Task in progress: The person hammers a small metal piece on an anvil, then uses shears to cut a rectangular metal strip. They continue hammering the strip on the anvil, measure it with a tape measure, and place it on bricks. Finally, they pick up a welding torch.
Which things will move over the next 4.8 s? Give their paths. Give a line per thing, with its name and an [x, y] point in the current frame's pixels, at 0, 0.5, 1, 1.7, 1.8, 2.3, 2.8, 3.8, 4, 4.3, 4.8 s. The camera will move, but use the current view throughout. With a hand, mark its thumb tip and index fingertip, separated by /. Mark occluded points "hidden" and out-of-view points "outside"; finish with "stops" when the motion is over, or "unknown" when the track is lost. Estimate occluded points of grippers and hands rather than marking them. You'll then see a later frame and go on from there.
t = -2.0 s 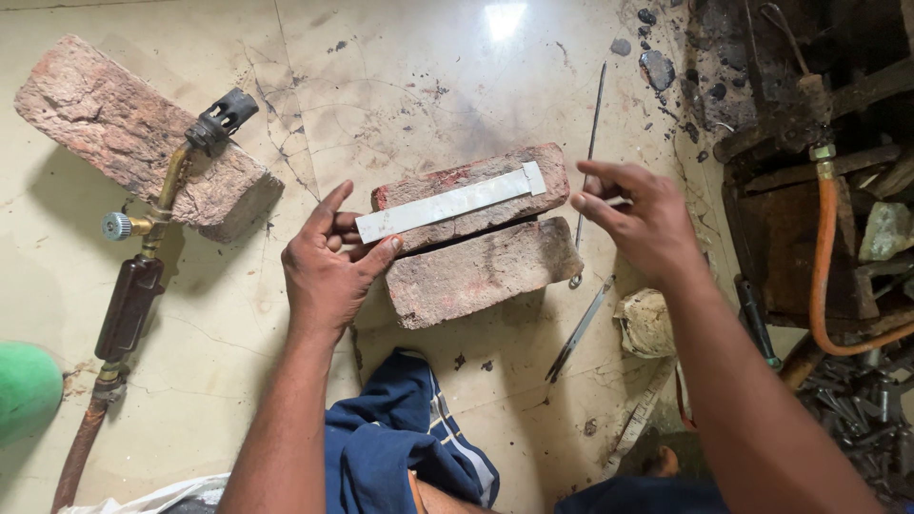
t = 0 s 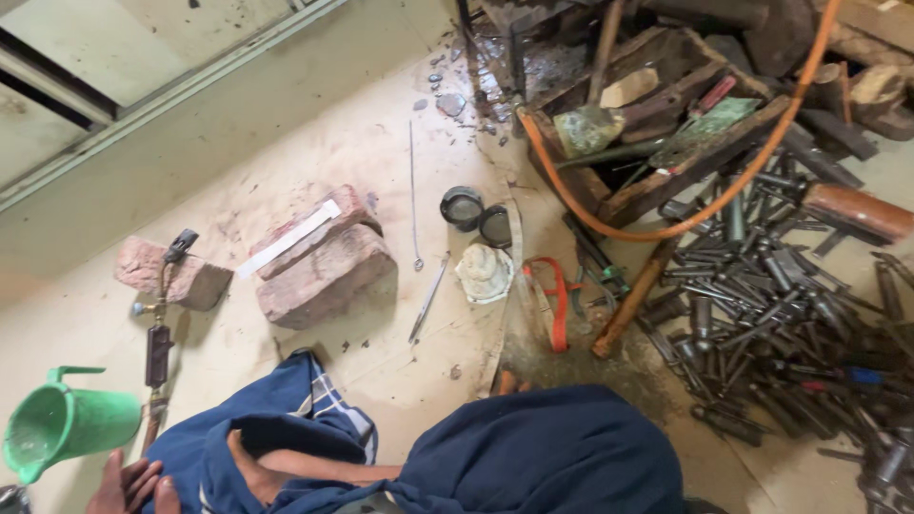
brass gas torch with dark handle: [157, 351] [157, 351] [157, 351] [157, 351] [157, 351] [157, 351] [157, 351] [157, 351] [157, 351] [178, 338] [118, 389]
metal tweezers: [428, 298] [428, 298] [428, 298] [428, 298] [428, 298] [428, 298] [422, 300] [172, 372] [185, 342] [203, 334] [154, 378]
off-white rounded lump: [484, 271] [484, 271] [484, 271] [586, 278] [579, 280] [602, 281] [602, 281] hidden hidden hidden hidden
dark round tin lid: [497, 226] [497, 226] [497, 226] [497, 226] [497, 226] [471, 249] [428, 201] hidden hidden hidden hidden
white and orange measuring tape: [533, 297] [533, 297] [533, 297] [542, 333] [533, 337] [510, 344] hidden hidden hidden hidden hidden
left hand: [169, 452]/[118, 423] [174, 469]/[128, 441] [207, 438]/[191, 411] [239, 422]/[228, 419] [237, 420]/[226, 417] [227, 413]/[220, 411] [173, 369]/[116, 351] outside outside outside outside

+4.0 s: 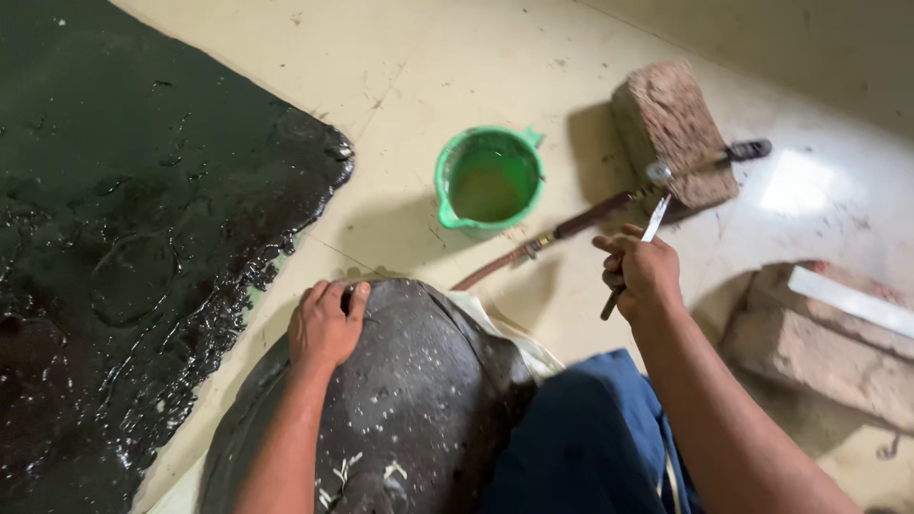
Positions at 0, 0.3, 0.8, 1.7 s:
brass gas torch with dark handle: [596, 214] [605, 217] [614, 273] outside
metal tweezers: [638, 254] [619, 237] [640, 296] outside
left hand: [365, 288]/[347, 285] [362, 287]/[352, 285] [345, 297]/[334, 293] [352, 323]/[315, 313]
right hand: [614, 231]/[617, 226] [607, 199]/[611, 215] [640, 255]/[636, 259] outside

